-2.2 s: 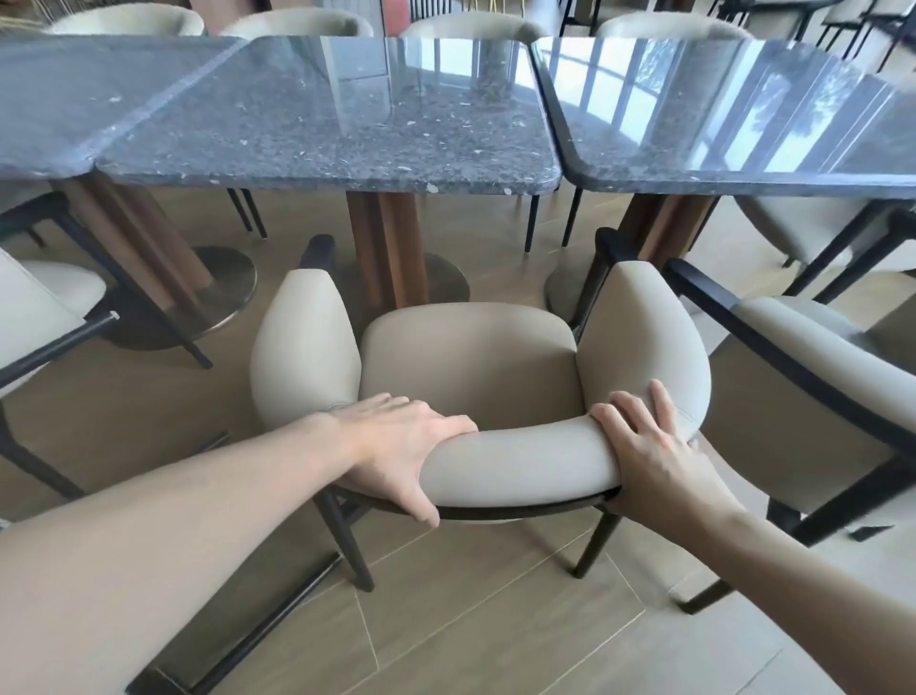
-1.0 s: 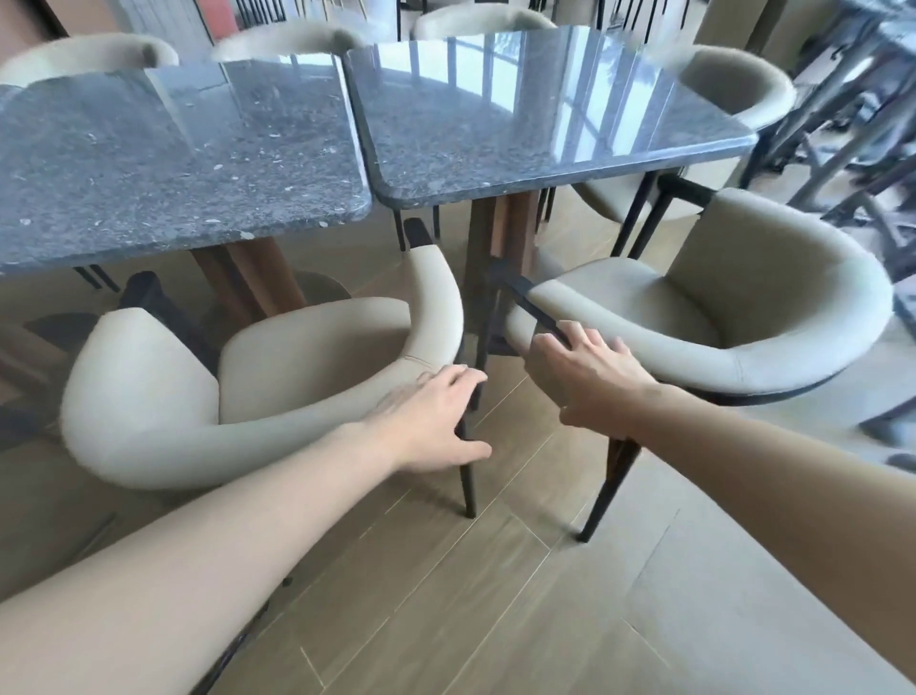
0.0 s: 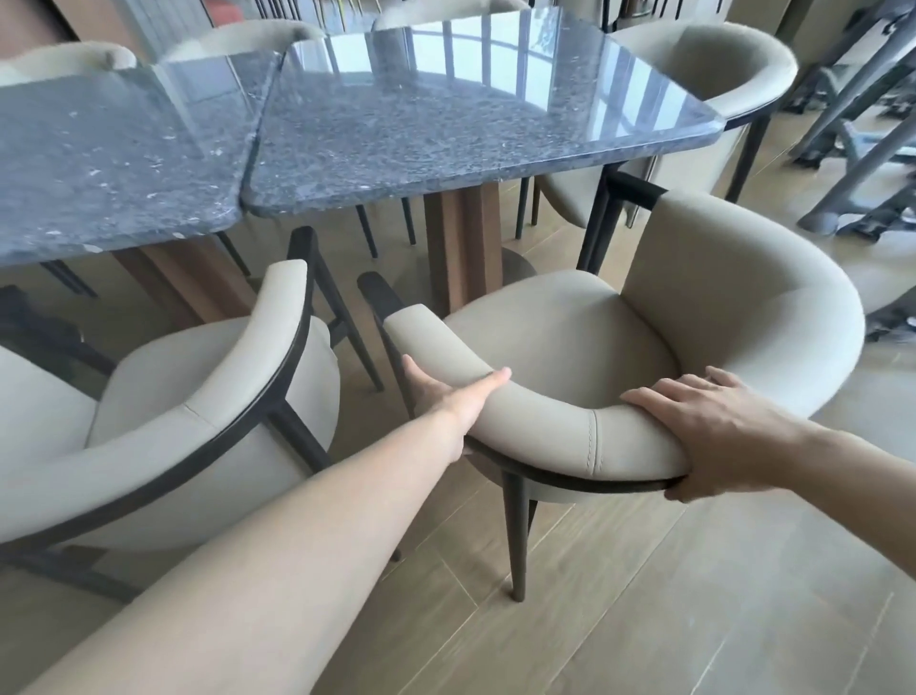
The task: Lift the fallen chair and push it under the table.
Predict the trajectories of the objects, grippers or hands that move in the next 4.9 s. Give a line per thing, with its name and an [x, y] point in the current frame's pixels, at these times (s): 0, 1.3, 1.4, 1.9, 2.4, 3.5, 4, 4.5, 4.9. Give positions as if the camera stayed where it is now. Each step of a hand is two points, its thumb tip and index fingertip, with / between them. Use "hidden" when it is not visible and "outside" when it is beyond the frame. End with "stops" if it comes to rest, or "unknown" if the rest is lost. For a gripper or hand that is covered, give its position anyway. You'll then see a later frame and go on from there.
beige armchair with black frame: [615, 351] [563, 360] [566, 354] [559, 343] [567, 352] [510, 370] stops
left hand: [508, 368]/[400, 359] [379, 289]/[329, 261] [376, 283]/[323, 266] [395, 326]/[327, 324] [334, 344]/[307, 336] unknown
right hand: [665, 500]/[621, 402] [446, 422]/[454, 365] [445, 424]/[453, 366] [449, 436]/[463, 377] [468, 436]/[473, 375] unknown

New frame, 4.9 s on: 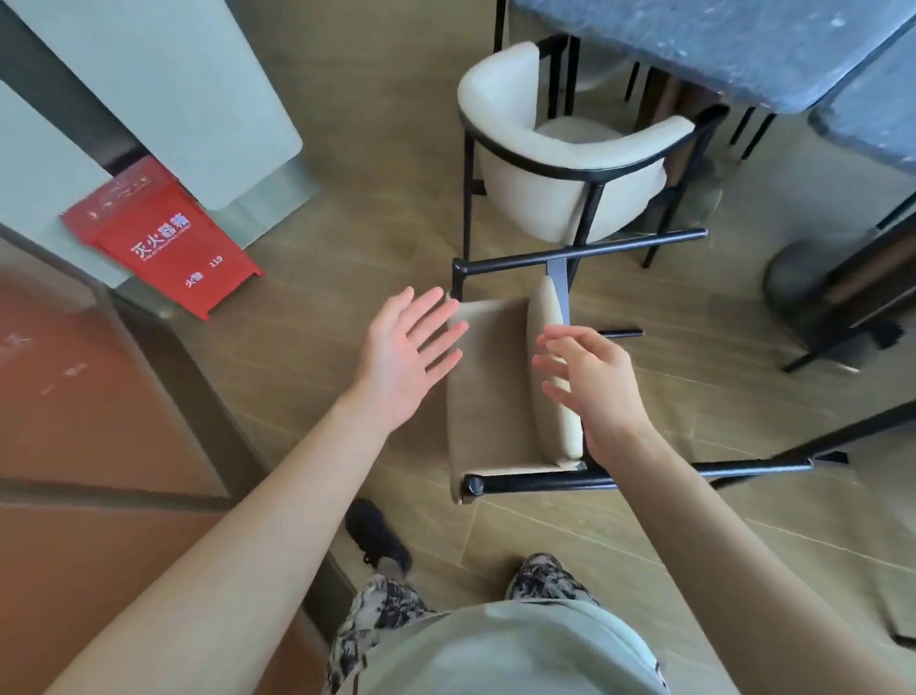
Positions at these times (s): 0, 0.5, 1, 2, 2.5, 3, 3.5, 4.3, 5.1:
beige armchair with black frame: [518, 380] [518, 380] [518, 380] [518, 380] [518, 380] [490, 393] [471, 370] [449, 326] [492, 319]
left hand: [414, 289]/[446, 291] [426, 235]/[450, 254] [407, 274]/[418, 274] [432, 368]/[435, 368] [455, 396]/[451, 401] [462, 394]/[462, 397] [439, 389]/[440, 393] [430, 350]/[419, 354] [440, 314]/[470, 322]
right hand: [555, 342]/[539, 332] [489, 313]/[488, 302] [401, 365]/[423, 357] [431, 398]/[433, 424] [458, 425]/[454, 433] [465, 430]/[463, 437] [443, 426]/[437, 438] [407, 409]/[416, 437] [447, 397]/[474, 376]

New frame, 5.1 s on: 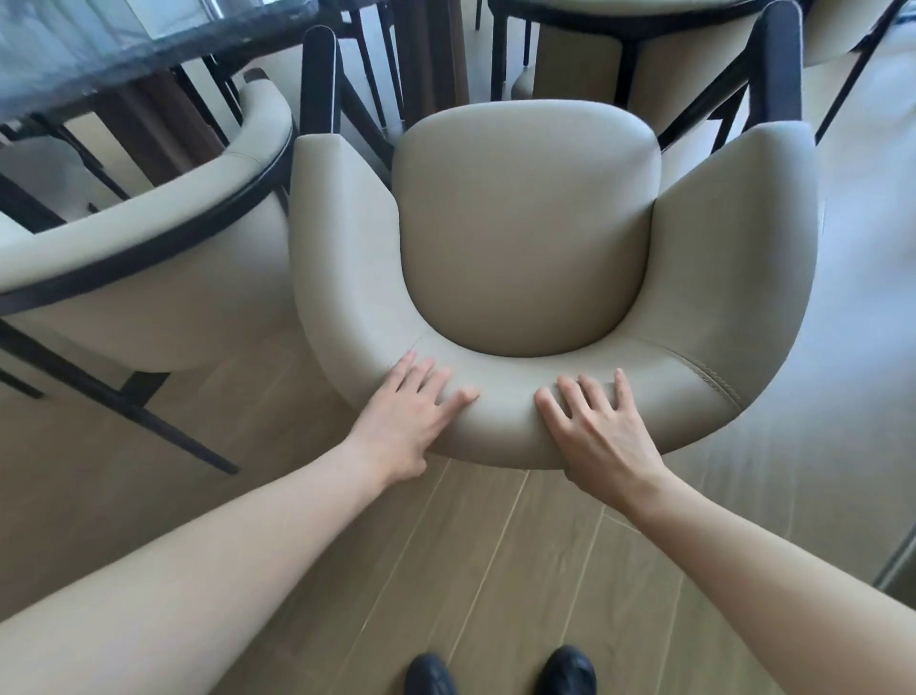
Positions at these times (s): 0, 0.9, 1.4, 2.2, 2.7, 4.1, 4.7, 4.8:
beige armchair with black frame: [537, 287] [534, 217] [538, 207] [541, 232] [555, 255] [611, 305] [580, 277] [580, 277]
left hand: [421, 446]/[470, 379] [422, 308]/[438, 254] [446, 298]/[458, 216] [452, 319]/[450, 262] [533, 308]/[519, 248] [798, 106]/[744, 146] outside outside
right hand: [591, 454]/[562, 397] [582, 340]/[578, 266] [576, 305]/[571, 229] [613, 335]/[594, 279] [692, 299]/[658, 251] [820, 255]/[767, 238] outside/[742, 14] outside

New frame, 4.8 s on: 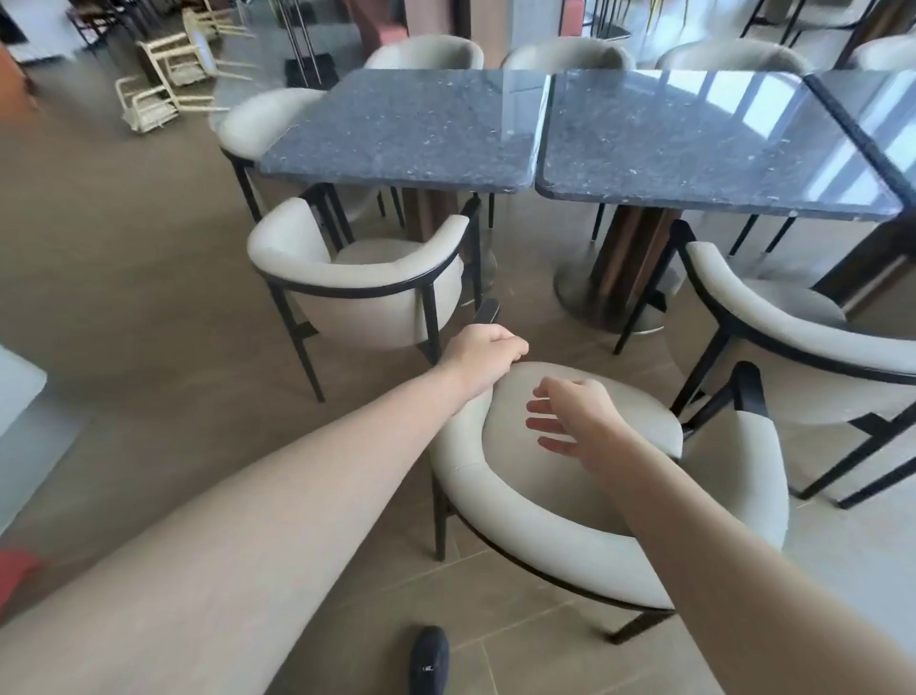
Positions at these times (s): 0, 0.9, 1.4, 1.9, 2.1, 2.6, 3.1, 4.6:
beige armchair with black frame: [601, 480] [601, 480] [601, 480] [601, 480] [601, 480] [601, 480] [601, 480] [562, 489]
beige armchair with black frame: [365, 272] [365, 272] [365, 272] [364, 266] [363, 266] [342, 271] [338, 270] [382, 280]
left hand: [523, 347]/[525, 356] [170, 252]/[178, 265] [242, 235]/[237, 246] [277, 237]/[271, 264] [281, 238]/[276, 265] [262, 253]/[256, 271] [255, 251]/[248, 269] [498, 365]/[479, 359]
right hand: [543, 392]/[530, 397] [259, 276]/[275, 296] [285, 251]/[308, 281] [331, 259]/[342, 295] [326, 255]/[339, 292] [306, 264]/[319, 296] [300, 262]/[314, 301] [599, 417]/[595, 431]

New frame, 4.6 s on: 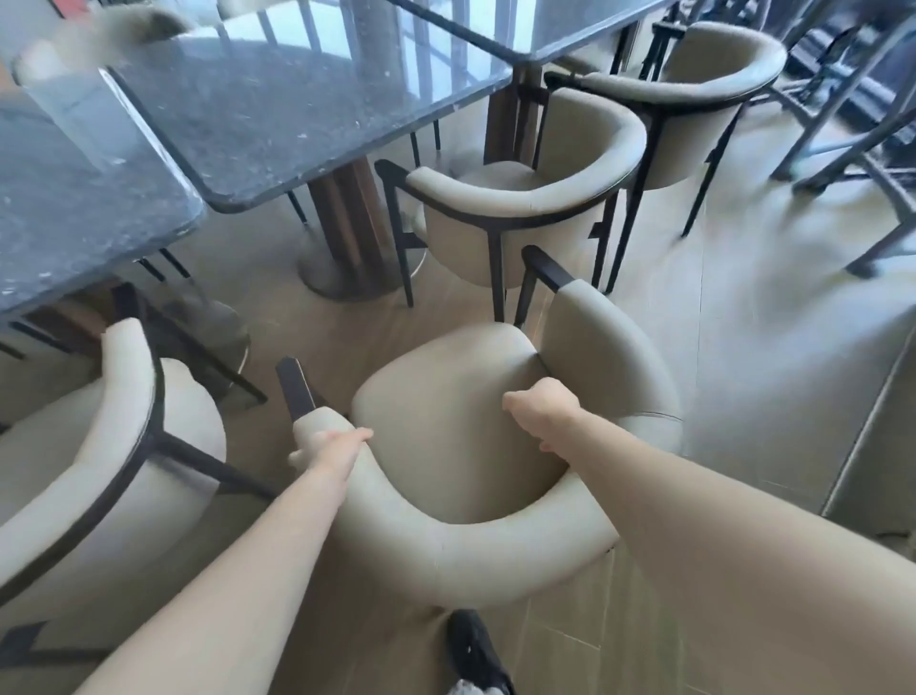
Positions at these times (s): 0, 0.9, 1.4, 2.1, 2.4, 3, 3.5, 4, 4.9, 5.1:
beige armchair with black frame: [479, 451] [500, 475] [514, 459] [472, 469] [475, 464] [508, 483] [519, 533] [430, 461] [377, 366] [375, 361]
left hand: [368, 432]/[339, 442] [356, 442]/[294, 458] [358, 439]/[293, 455] [342, 433]/[281, 437] [338, 441]/[277, 442] [347, 473]/[265, 478] [335, 549]/[247, 565] [263, 482]/[197, 503] [231, 379]/[172, 393] [239, 371]/[190, 356]
right hand: [511, 399]/[519, 414] [589, 351]/[575, 308] unknown

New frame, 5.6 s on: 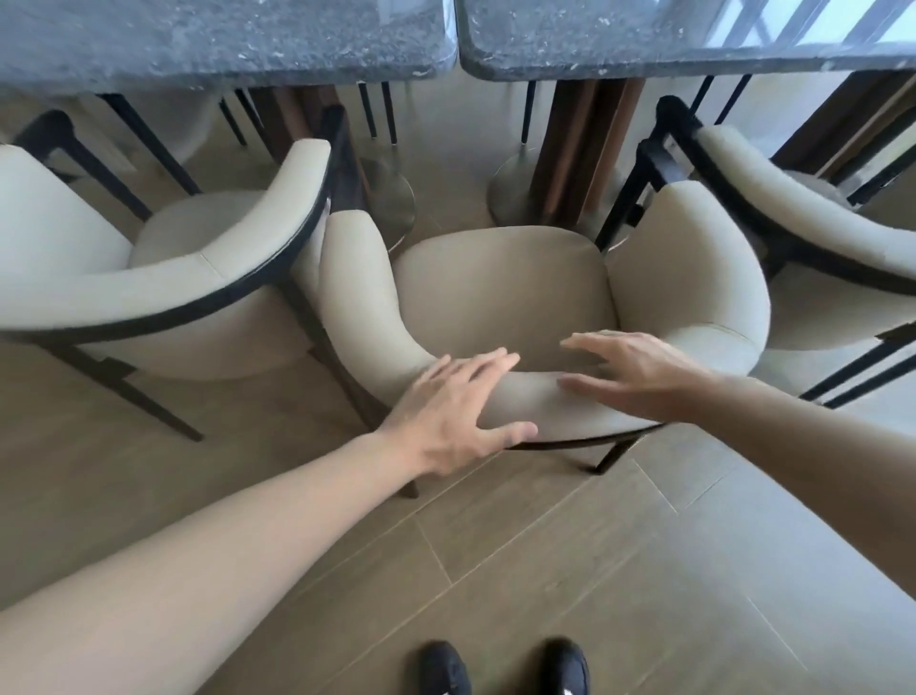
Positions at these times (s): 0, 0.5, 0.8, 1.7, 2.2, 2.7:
beige armchair with black frame: [522, 330] [541, 346] [540, 334] [523, 270] [521, 237] [523, 242]
left hand: [535, 426]/[515, 351] [509, 457]/[510, 355] [495, 448]/[507, 355] [461, 353]/[484, 278] [471, 323]/[493, 254] [467, 326]/[487, 250]
right hand: [560, 383]/[562, 343] [597, 457]/[586, 370] [619, 452]/[589, 365] [577, 367]/[561, 297] [579, 330]/[561, 260] [575, 324]/[568, 248]

